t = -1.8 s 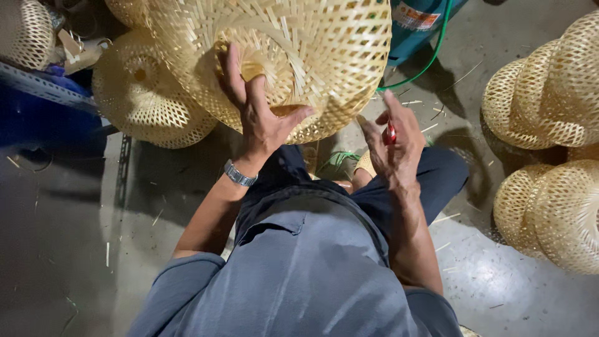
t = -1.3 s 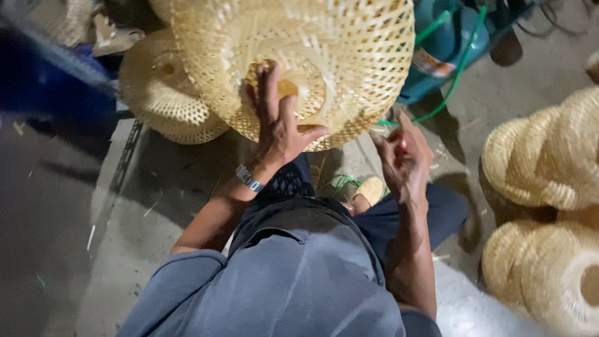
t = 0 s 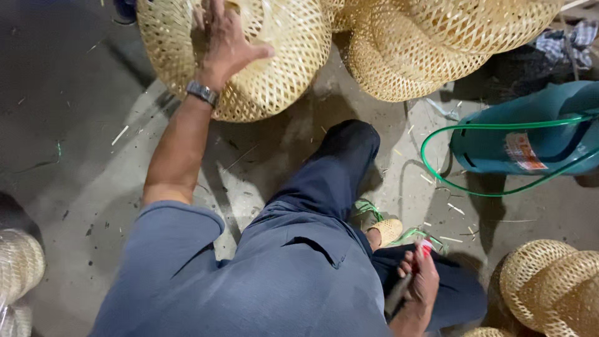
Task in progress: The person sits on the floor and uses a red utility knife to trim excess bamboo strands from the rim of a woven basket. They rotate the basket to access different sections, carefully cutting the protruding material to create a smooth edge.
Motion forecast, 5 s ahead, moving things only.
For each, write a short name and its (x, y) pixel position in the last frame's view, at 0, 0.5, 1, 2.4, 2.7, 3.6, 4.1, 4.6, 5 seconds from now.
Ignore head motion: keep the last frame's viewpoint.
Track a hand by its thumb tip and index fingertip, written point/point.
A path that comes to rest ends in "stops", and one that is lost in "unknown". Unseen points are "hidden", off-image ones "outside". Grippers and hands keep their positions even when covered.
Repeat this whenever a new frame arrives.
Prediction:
round woven bamboo basket: (234, 37) (255, 39) (254, 36) hidden hidden (262, 10) stops
round woven bamboo basket: hidden hidden hidden outside outside outside outside (557, 104) (530, 130)
red utility knife: (423, 251) (443, 276) (437, 272) outside outside outside (455, 224) (569, 240) (499, 197)
left hand: (272, 51)/outside (300, 16)/(286, 19) (294, 19)/outside (306, 161)/(310, 123) (365, 165)/(384, 130) (451, 192)/(459, 180) (400, 150)/(400, 108) (357, 78)/(371, 63) (347, 70)/(366, 64)
right hand: (423, 248)/(415, 241) (443, 272)/(436, 262) (436, 272)/(431, 259) outside outside outside (428, 229)/(478, 212) (566, 211)/(595, 212) (483, 186)/(472, 189)

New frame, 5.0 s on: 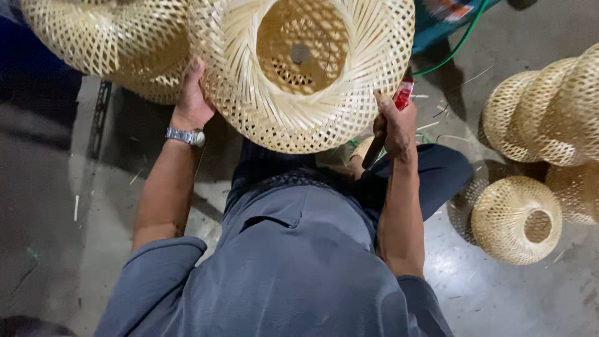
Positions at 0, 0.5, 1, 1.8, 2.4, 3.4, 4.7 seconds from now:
round woven bamboo basket: (301, 61) (302, 65) (297, 47) (293, 59) (295, 70) (296, 45) (306, 46)
red utility knife: (402, 97) (396, 105) (378, 143) (370, 111) (351, 98) (405, 151) (394, 119)
left hand: (196, 62)/(219, 42) (249, 69)/(242, 40) (336, 111)/(333, 96) (329, 94)/(327, 80) (339, 107)/(329, 90) (331, 119)/(329, 101) (335, 18)/(326, 17)
right hand: (383, 96)/(380, 102) (367, 104)/(374, 102) (390, 121)/(380, 114) (365, 119)/(381, 89) (339, 105)/(358, 63) (440, 86)/(446, 81) (384, 109)/(383, 98)

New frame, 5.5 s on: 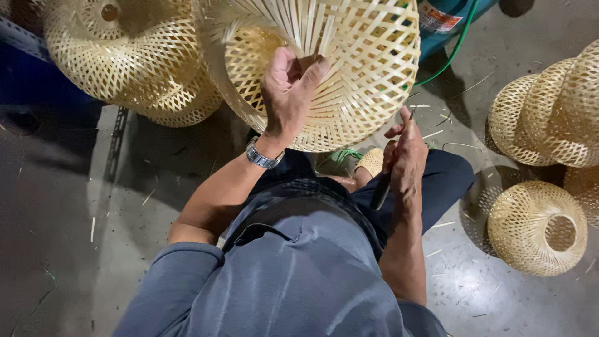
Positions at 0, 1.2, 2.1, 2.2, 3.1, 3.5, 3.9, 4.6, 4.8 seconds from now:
round woven bamboo basket: (307, 58) (287, 62) (310, 86) (316, 89) (314, 129) (309, 132) stops
red utility knife: (384, 185) hidden (414, 135) (393, 132) (371, 176) (377, 182) (372, 176) stops
left hand: (321, 65)/(309, 67) (325, 75)/(328, 74) (320, 88)/(325, 84) (328, 115)/(334, 89) (320, 164)/(350, 135) (313, 169)/(339, 140) (312, 172)/(335, 140) (313, 174)/(334, 147) (312, 175)/(332, 147)
right hand: (416, 125)/(404, 109) (352, 104)/(363, 66) (393, 121)/(394, 110) (382, 125)/(382, 108) (350, 168)/(361, 166) (349, 176)/(357, 173) (347, 173)/(353, 168) stops

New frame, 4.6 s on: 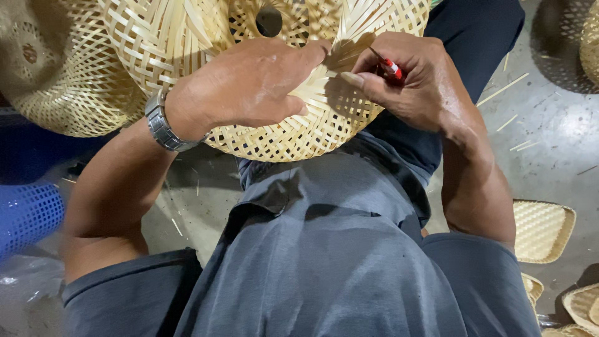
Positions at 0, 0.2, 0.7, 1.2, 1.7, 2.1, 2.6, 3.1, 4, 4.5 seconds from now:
red utility knife: (391, 68) (390, 68) (386, 69) (378, 64) (413, 81) (432, 56) (412, 53) (412, 51) (405, 49) (401, 49)
left hand: (304, 108)/(315, 52) (303, 109)/(313, 54) (304, 107)/(318, 53) (308, 104)/(314, 66) (311, 104)/(323, 48) (303, 103)/(320, 42) (305, 101)/(326, 39) (305, 102)/(323, 40) (349, 70)/(301, 61) (342, 68)/(304, 61)
right hand: (354, 79)/(360, 73) (354, 79)/(361, 72) (351, 76)/(360, 72) (354, 71)/(363, 66) (376, 73)/(384, 52) (381, 72)/(430, 12) (364, 71)/outside (367, 72)/outside (357, 70)/outside (355, 73)/outside

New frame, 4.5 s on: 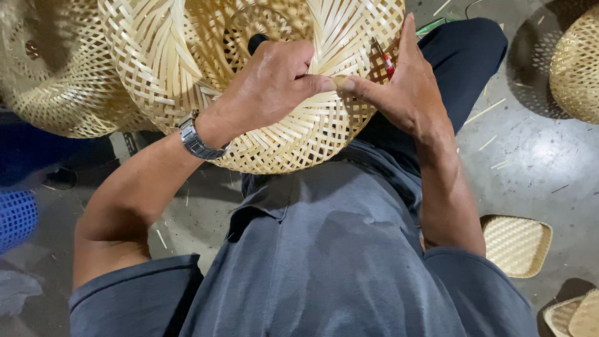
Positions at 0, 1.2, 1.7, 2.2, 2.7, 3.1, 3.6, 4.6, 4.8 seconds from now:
round woven bamboo basket: (254, 58) (291, 53) (291, 54) (293, 54) (293, 55) (292, 56) (296, 55) (299, 56) (289, 56)
red utility knife: (387, 65) (369, 85) (362, 84) (361, 83) (355, 82) (355, 82) (357, 81) (362, 78) (486, 50)
left hand: (333, 82)/(297, 74) (304, 85)/(330, 71) (304, 85)/(335, 72) (307, 85)/(343, 75) (307, 85)/(341, 72) (306, 86)/(339, 71) (304, 87)/(338, 70) (299, 74)/(318, 79) (295, 72)/(283, 85)
right hand: (345, 86)/(411, 12) (340, 88)/(351, 80) (337, 88)/(349, 84) (335, 87)/(351, 86) (332, 88)/(335, 74) (333, 88)/(338, 81) (332, 88)/(337, 79) (338, 80)/(357, 69) (440, 54)/(452, 46)

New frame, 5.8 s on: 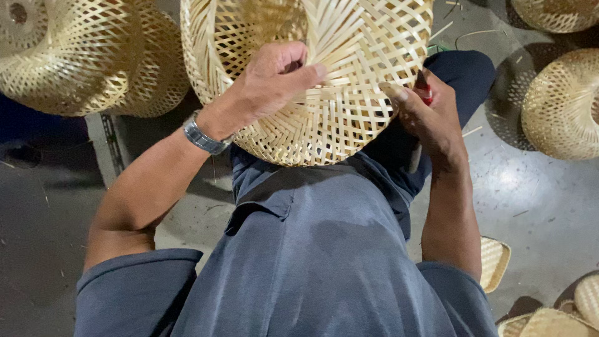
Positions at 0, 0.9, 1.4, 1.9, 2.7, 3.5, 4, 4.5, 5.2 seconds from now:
round woven bamboo basket: (305, 58) (300, 61) (304, 63) (320, 62) (325, 60) (326, 60) (320, 63) (314, 63) (312, 62)
red utility knife: (425, 95) (375, 98) (381, 102) (394, 108) (384, 106) (380, 100) (398, 106) (391, 103) (398, 107)
left hand: (321, 74)/(304, 87) (313, 94)/(349, 87) (310, 101)/(317, 93) (332, 114)/(357, 83) (332, 108)/(372, 84) (331, 107)/(371, 89) (327, 105)/(358, 90) (329, 105)/(371, 78) (328, 105)/(361, 77)
right hand: (394, 90)/(393, 75) (347, 100)/(362, 91) (353, 102)/(373, 94) (369, 107)/(365, 86) (366, 105)/(375, 98) (362, 102)/(366, 90) (368, 104)/(381, 103) (365, 103)/(376, 103) (364, 104)/(377, 104)

